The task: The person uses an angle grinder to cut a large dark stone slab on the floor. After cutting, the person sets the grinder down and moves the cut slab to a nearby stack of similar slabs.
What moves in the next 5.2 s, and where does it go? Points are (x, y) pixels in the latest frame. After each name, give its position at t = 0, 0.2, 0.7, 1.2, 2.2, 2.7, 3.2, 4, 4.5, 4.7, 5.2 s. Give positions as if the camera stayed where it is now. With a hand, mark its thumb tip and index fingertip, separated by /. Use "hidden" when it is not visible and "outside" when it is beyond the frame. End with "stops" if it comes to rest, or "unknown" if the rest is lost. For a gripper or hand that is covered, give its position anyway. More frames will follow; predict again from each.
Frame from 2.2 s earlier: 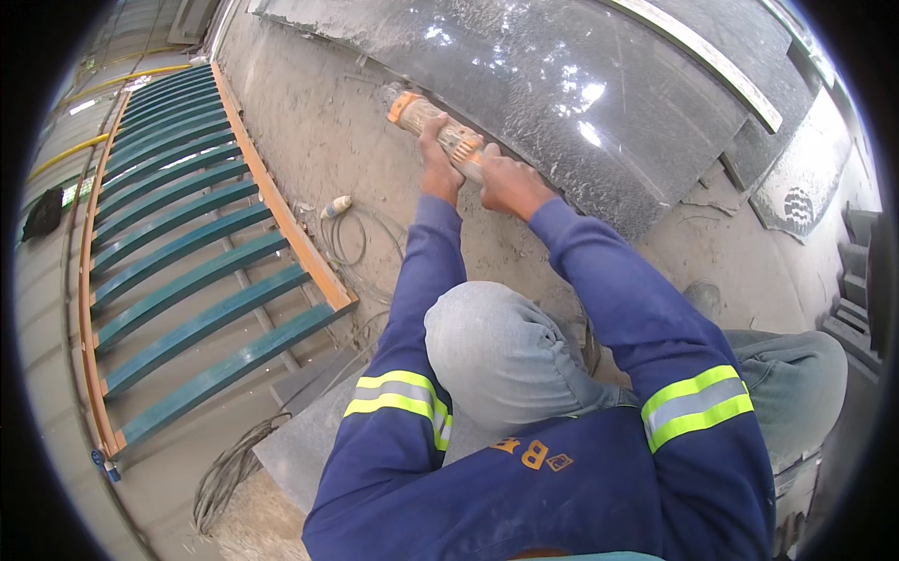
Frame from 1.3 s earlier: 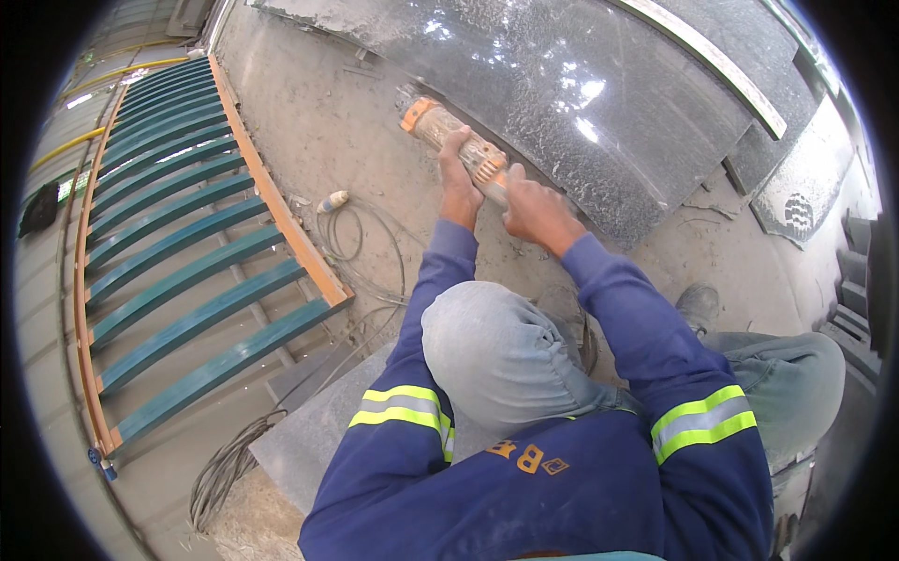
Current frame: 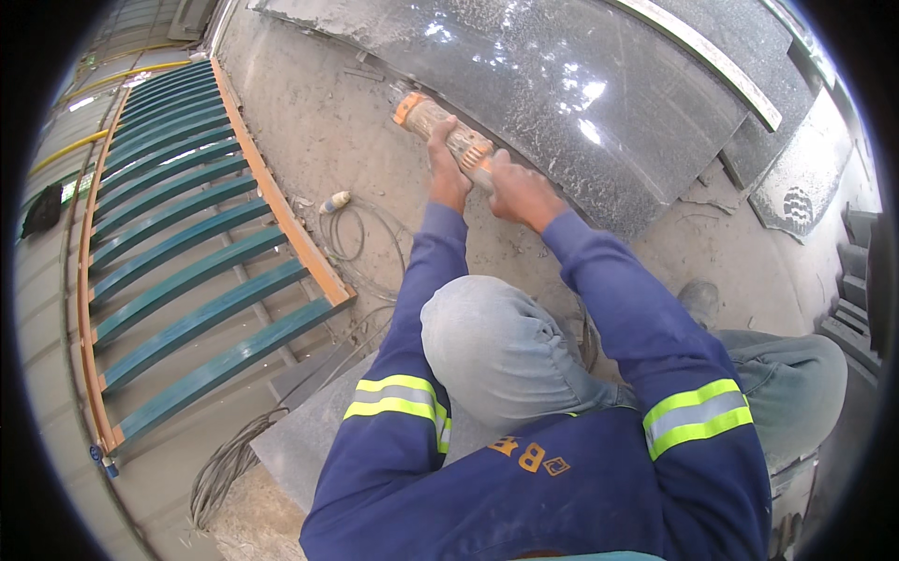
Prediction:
orange and gray angle grinder: (449, 135) (463, 144) (448, 127) (445, 123) (451, 131) (446, 124) (464, 143) (459, 137) (456, 133) (468, 147) (450, 128)
left hand: (451, 120)/(462, 122) (467, 132)/(474, 134) (450, 113)/(460, 115) (447, 109)/(457, 112) (452, 117)/(463, 120) (446, 109)/(459, 111) (466, 131)/(474, 131) (463, 123)/(471, 124) (456, 118)/(469, 121) (470, 133)/(479, 135) (452, 112)/(462, 114)
right hand: (503, 194)/(506, 172) (517, 214)/(523, 189) (499, 187)/(503, 163) (500, 179)/(501, 158) (504, 192)/(508, 171) (498, 181)/(501, 159) (520, 211)/(522, 187) (516, 201)/(518, 176) (509, 194)/(513, 171) (521, 215)/(526, 191) (504, 184)/(506, 161)

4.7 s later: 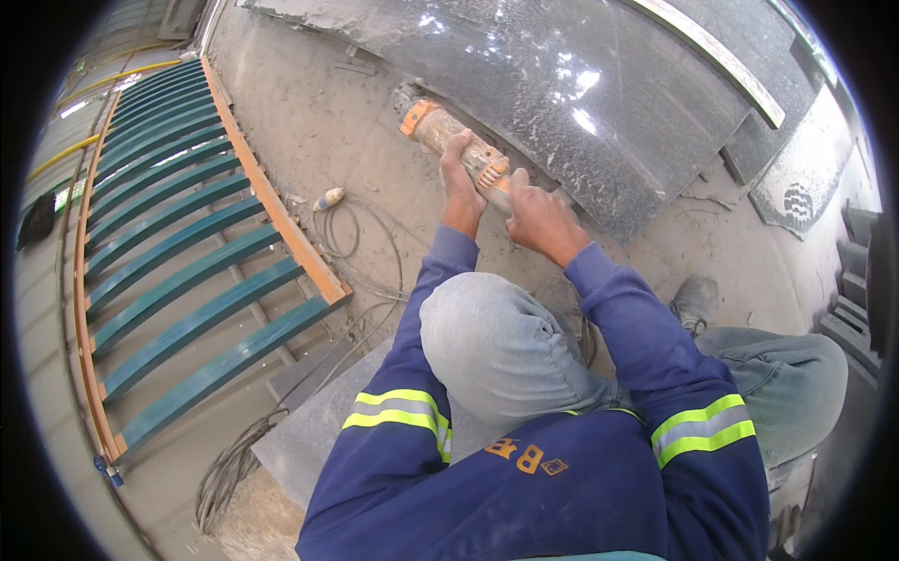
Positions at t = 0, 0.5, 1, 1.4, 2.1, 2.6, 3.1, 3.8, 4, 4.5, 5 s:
orange and gray angle grinder: (462, 146) (443, 126) (452, 135) (468, 149) (459, 139) (446, 130) (471, 150) (477, 159) (459, 142) (478, 161) (459, 143)
left hand: (464, 132)/(473, 133) (444, 110)/(455, 111) (454, 119)/(463, 119) (467, 132)/(475, 133) (461, 124)/(470, 125) (449, 111)/(459, 113) (475, 134)/(482, 137) (482, 143)/(488, 144) (463, 126)/(469, 126) (481, 145)/(489, 148) (461, 122)/(469, 124)
right hand: (517, 214)/(522, 190) (499, 183)/(501, 160) (507, 194)/(512, 173) (521, 213)/(526, 189) (516, 200)/(520, 179) (500, 183)/(505, 160) (526, 216)/(534, 190) (530, 221)/(537, 197) (512, 201)/(519, 177) (530, 226)/(538, 200) (511, 200)/(516, 172)

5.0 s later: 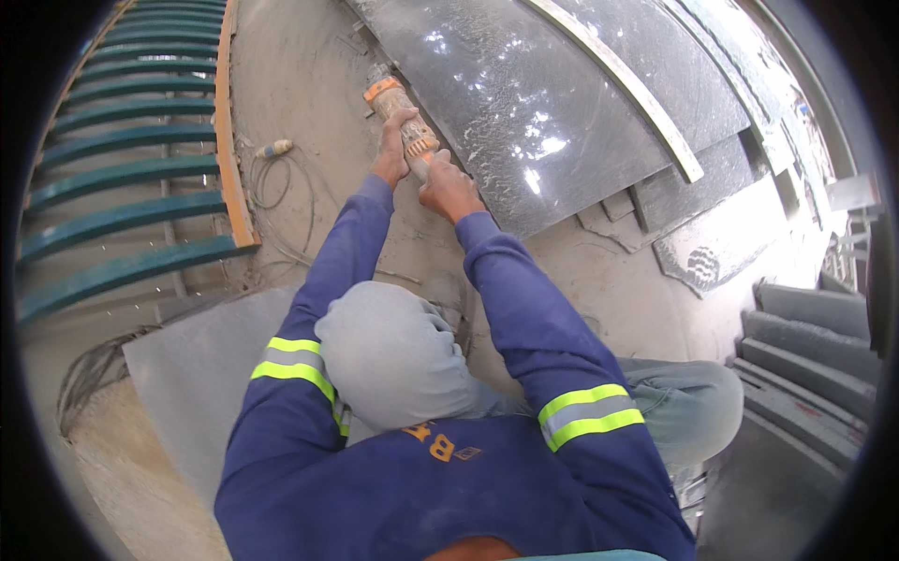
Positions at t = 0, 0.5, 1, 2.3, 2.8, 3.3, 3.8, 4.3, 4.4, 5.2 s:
orange and gray angle grinder: (406, 126) (420, 145) (414, 131) (419, 143) (420, 145) (407, 127) (421, 153) (415, 140) (419, 156) (420, 160)
left hand: (415, 110)/(421, 116) (424, 127)/(430, 134) (418, 113)/(423, 119) (424, 125)/(429, 131) (424, 127)/(429, 134) (413, 109)/(421, 116) (428, 139)/(435, 146) (421, 125)/(428, 132) (426, 139)/(433, 145) (428, 142)/(435, 149)
right hand: (431, 188)/(444, 167) (441, 210)/(456, 189) (430, 192)/(447, 171) (439, 206)/(455, 185) (441, 211)/(456, 189) (427, 189)/(443, 168) (445, 224)/(459, 202) (436, 207)/(452, 186) (440, 224)/(457, 203) (443, 231)/(459, 209)

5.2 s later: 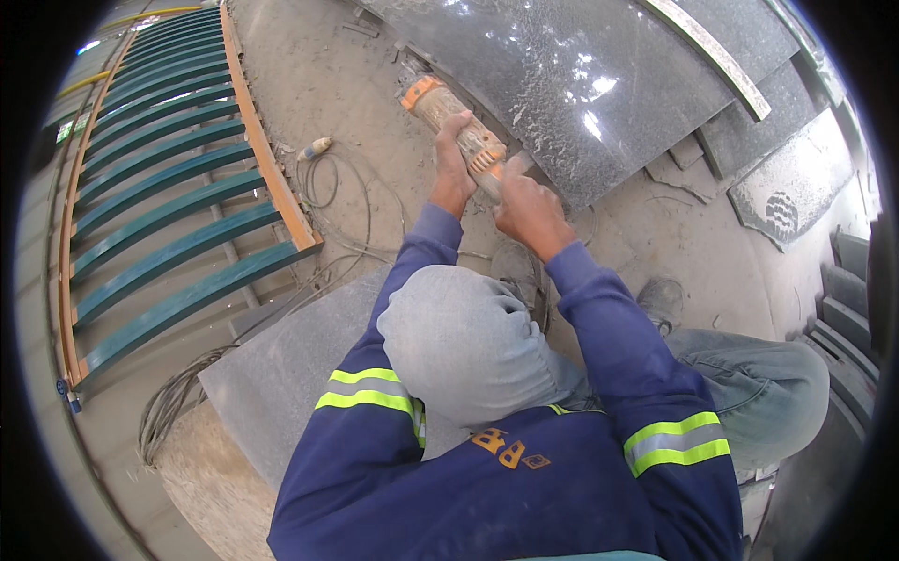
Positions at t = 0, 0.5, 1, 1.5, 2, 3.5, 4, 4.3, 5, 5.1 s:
orange and gray angle grinder: (461, 133) (434, 99) (456, 123) (439, 102) (432, 100) (458, 120) (447, 99) (468, 130) stops
left hand: (463, 113)/(474, 117) (438, 82)/(450, 86) (457, 106)/(467, 108) (440, 84)/(451, 89) (434, 84)/(446, 89) (460, 100)/(467, 104) (447, 80)/(454, 84) (468, 110)/(474, 112) stops
right hand: (502, 203)/(514, 178) (477, 158)/(485, 138) (498, 189)/(508, 167) (481, 160)/(487, 140) (471, 160)/(479, 139) (497, 183)/(508, 160) (487, 155)/(498, 131) (501, 198)/(516, 171) (507, 198)/(520, 174) (503, 192)/(515, 168)

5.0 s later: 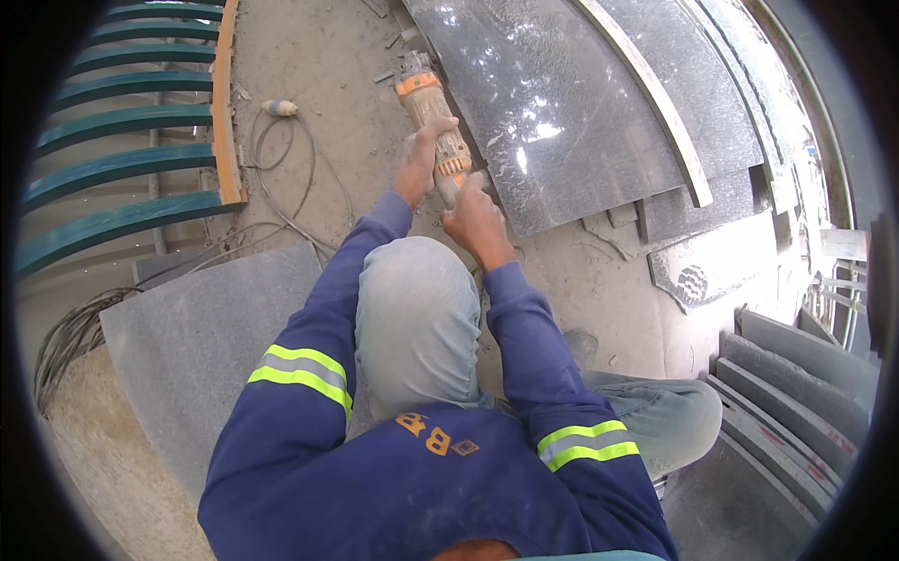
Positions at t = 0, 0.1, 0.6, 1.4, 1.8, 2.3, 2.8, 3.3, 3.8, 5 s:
orange and gray angle grinder: (441, 137) (438, 135) (438, 129) (446, 147) (436, 117) (447, 146) (445, 149) (433, 123) (438, 144) (449, 161)
left hand: (450, 119)/(452, 124) (448, 114)/(451, 120) (448, 113)/(450, 119) (457, 130)/(458, 136) (445, 101)/(449, 107) (454, 128)/(457, 133) (455, 133)/(457, 139) (446, 109)/(452, 117) (449, 129)/(452, 133) (459, 146)/(463, 150)
right hand: (452, 208)/(471, 190) (450, 202)/(468, 183) (449, 201)/(471, 181) (453, 221)/(476, 197) (448, 186)/(469, 167) (457, 220)/(478, 197) (455, 225)/(476, 202) (449, 196)/(468, 177) (457, 218)/(473, 200) (463, 236)/(481, 217)

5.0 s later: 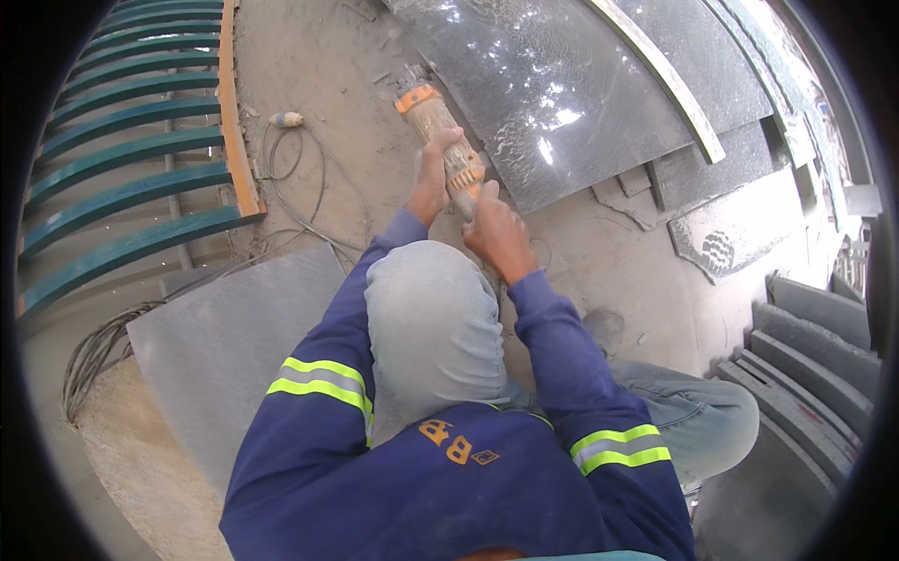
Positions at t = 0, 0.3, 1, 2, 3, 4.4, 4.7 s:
orange and gray angle grinder: (447, 147) (437, 131) (445, 138) (426, 111) (432, 117) (430, 114) (451, 147)
left hand: (454, 131)/(460, 135) (445, 115)/(451, 121) (450, 121)/(456, 125) (433, 94)/(440, 102) (439, 98)/(443, 103) (437, 95)/(443, 101) (457, 128)/(461, 132)
right hand: (470, 221)/(486, 199) (465, 201)/(480, 180) (470, 209)/(485, 187) (454, 175)/(467, 156) (455, 178)/(469, 158) (455, 174)/(469, 153) (471, 216)/(487, 196)

